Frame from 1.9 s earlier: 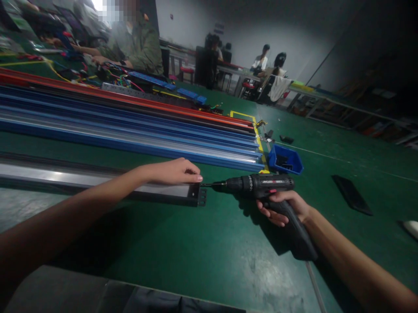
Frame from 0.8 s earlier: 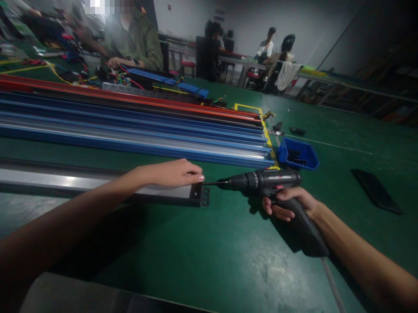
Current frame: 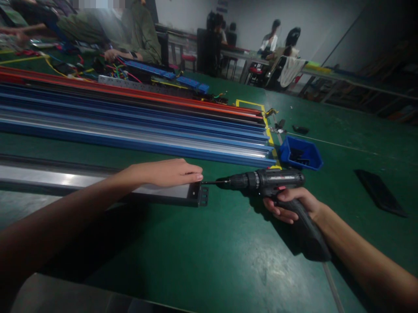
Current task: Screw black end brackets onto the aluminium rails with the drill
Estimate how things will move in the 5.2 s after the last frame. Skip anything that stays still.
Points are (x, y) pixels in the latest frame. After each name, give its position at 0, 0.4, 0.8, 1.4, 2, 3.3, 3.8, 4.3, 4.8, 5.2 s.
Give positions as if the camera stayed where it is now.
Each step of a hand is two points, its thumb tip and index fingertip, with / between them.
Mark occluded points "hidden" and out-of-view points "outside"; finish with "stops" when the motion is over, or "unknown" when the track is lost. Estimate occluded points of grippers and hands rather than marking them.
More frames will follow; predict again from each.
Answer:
left hand: (202, 179)/(188, 184) (202, 179)/(188, 184) (202, 179)/(187, 183) (202, 179)/(188, 184) (193, 186)/(205, 180) (190, 182)/(194, 183) (191, 182)/(195, 184) (194, 182)/(197, 183) (194, 183)/(196, 183) (195, 181)/(201, 177)

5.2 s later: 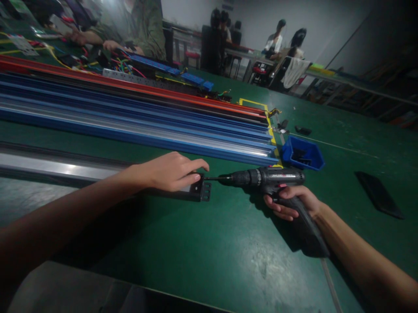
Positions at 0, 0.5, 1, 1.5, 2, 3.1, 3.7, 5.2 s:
black power drill: (282, 183) (282, 183) (282, 183) (282, 182) (282, 183) (283, 184) (283, 183) (292, 194)
black and silver aluminium rail with end bracket: (85, 170) (85, 170) (87, 171) (87, 170) (86, 171) (85, 170) (84, 170) (76, 180)
left hand: (199, 176)/(204, 173) (198, 173)/(205, 170) (198, 175)/(202, 175) (198, 176)/(203, 175) (199, 175)/(201, 176) (200, 176)/(198, 178) (198, 177)/(198, 179) (190, 198)/(202, 196)
right hand: (281, 195)/(270, 202) (281, 195)/(269, 201) (280, 195)/(269, 201) (281, 195)/(269, 202) (280, 194)/(269, 201) (279, 195)/(272, 202) (279, 195)/(271, 203) (292, 209)/(276, 214)

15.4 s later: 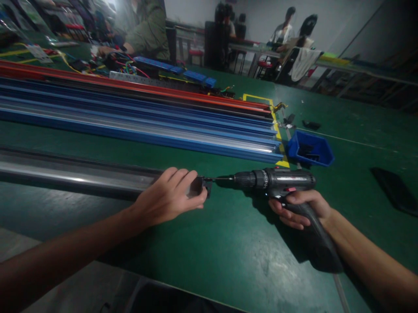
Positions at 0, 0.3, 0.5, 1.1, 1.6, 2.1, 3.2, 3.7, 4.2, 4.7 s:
black and silver aluminium rail with end bracket: (87, 175) (86, 175) (85, 175) (83, 174) (84, 175) (84, 175) (83, 175) (83, 174) (82, 175) (68, 168)
right hand: (287, 200)/(279, 208) (288, 200)/(280, 208) (288, 200)/(280, 208) (286, 199)/(278, 207) (287, 200)/(277, 207) (287, 198)/(276, 207) (287, 198)/(276, 207) (287, 200)/(280, 208) (286, 199)/(277, 206) (282, 196)/(272, 204)

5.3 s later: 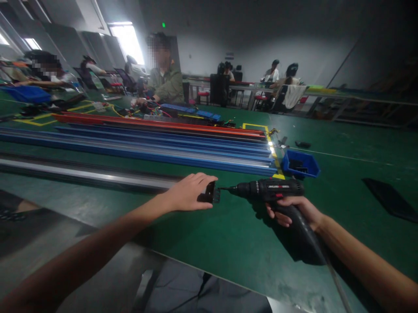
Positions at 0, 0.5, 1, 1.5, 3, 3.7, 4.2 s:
black power drill: (281, 194) (363, 229) (367, 241) (329, 228) (321, 212) (317, 209) (317, 209)
black and silver aluminium rail with end bracket: (101, 177) (99, 174) (112, 172) (127, 173) (141, 179) (130, 172) (139, 169)
left hand: (212, 206)/(216, 180) (174, 194)/(177, 176) (185, 192)/(187, 177) (207, 195)/(206, 180) (176, 194)/(179, 171) (155, 185)/(153, 170) (161, 183)/(159, 170)
right hand: (278, 203)/(270, 209) (345, 242)/(331, 238) (346, 253)/(341, 258) (335, 250)/(321, 235) (301, 200)/(294, 192) (262, 186)/(266, 189) (268, 186)/(273, 191)

